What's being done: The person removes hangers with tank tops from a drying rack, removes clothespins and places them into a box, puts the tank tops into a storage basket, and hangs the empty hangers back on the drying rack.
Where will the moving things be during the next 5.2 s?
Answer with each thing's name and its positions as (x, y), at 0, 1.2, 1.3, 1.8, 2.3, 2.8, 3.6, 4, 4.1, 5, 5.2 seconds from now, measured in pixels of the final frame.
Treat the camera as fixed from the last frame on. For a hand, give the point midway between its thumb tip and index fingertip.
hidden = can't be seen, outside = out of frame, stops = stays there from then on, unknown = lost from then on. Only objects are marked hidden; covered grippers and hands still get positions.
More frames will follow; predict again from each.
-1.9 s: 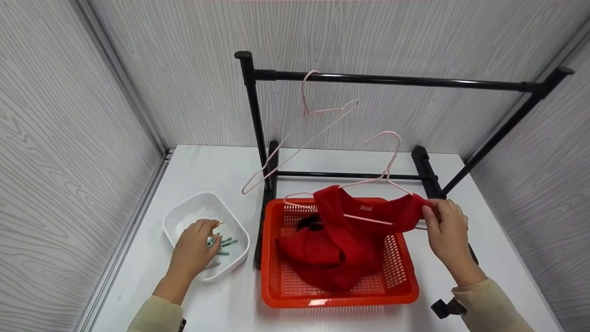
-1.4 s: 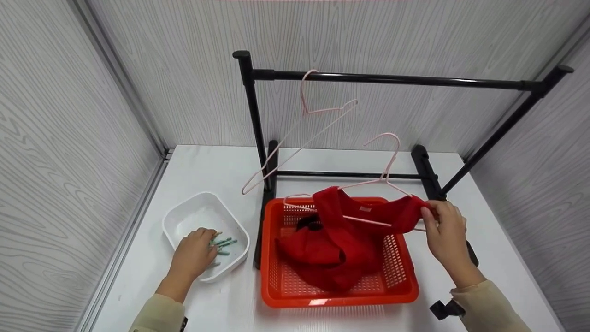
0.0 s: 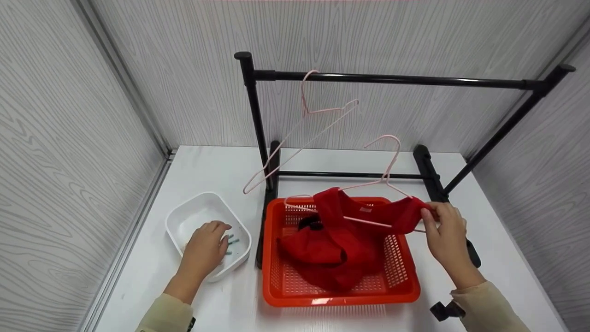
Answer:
left hand: (225, 227) (261, 184) (270, 183) (311, 187) (323, 190) (322, 191) (318, 196) (304, 192) (302, 192) (285, 194) (285, 197)
right hand: (419, 204) (418, 201) (417, 201) (416, 200) (415, 201) (412, 201) (408, 201) (424, 198) stops

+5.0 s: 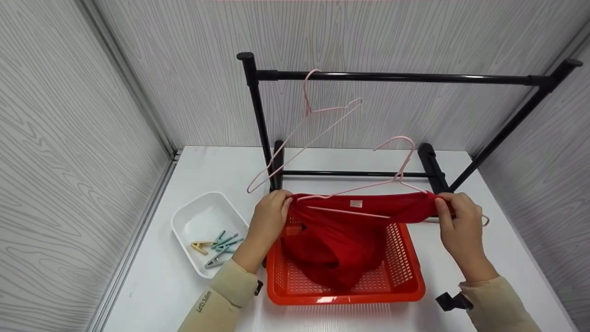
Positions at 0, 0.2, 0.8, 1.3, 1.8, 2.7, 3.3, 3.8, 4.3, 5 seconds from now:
pink wire hanger: (396, 191) (395, 191) (396, 190) (392, 191) (387, 192) (385, 192) (383, 192) (380, 196) (378, 198) (373, 197)
left hand: (289, 193) (288, 196) (298, 207) (310, 215) (315, 219) (317, 211) (322, 193) (328, 192) (326, 195) (322, 194)
right hand: (431, 194) (430, 194) (428, 193) (425, 195) (418, 196) (416, 195) (415, 196) stops

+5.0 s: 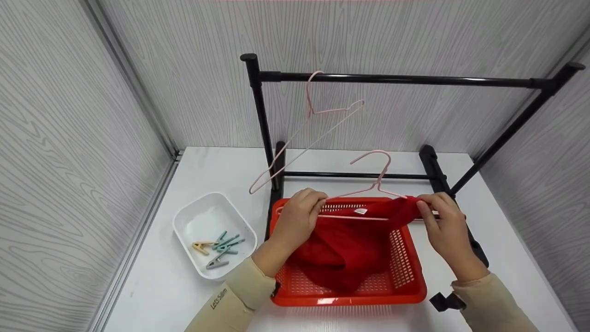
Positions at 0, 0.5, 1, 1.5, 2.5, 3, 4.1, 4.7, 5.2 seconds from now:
pink wire hanger: (374, 198) (369, 197) (359, 194) (346, 193) (331, 186) (334, 186) hidden (340, 187) (342, 189)
left hand: (323, 195) (318, 195) (309, 193) (296, 193) (284, 189) (287, 188) unknown
right hand: (412, 198) (421, 194) (429, 192) (436, 191) (435, 193) (415, 196) (368, 232) (363, 245) (366, 240)

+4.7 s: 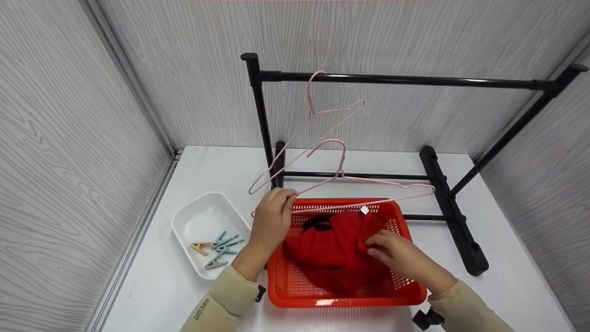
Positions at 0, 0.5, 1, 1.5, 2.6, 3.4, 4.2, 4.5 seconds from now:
pink wire hanger: (340, 188) (342, 190) (343, 190) (344, 191) (350, 194) (350, 194) (355, 193) hidden
left hand: (293, 190) (295, 192) (296, 192) (297, 192) (300, 193) (302, 194) (296, 164) unknown
right hand: (363, 246) (366, 241) (381, 227) (401, 204) (403, 197) (405, 199) (411, 198) unknown

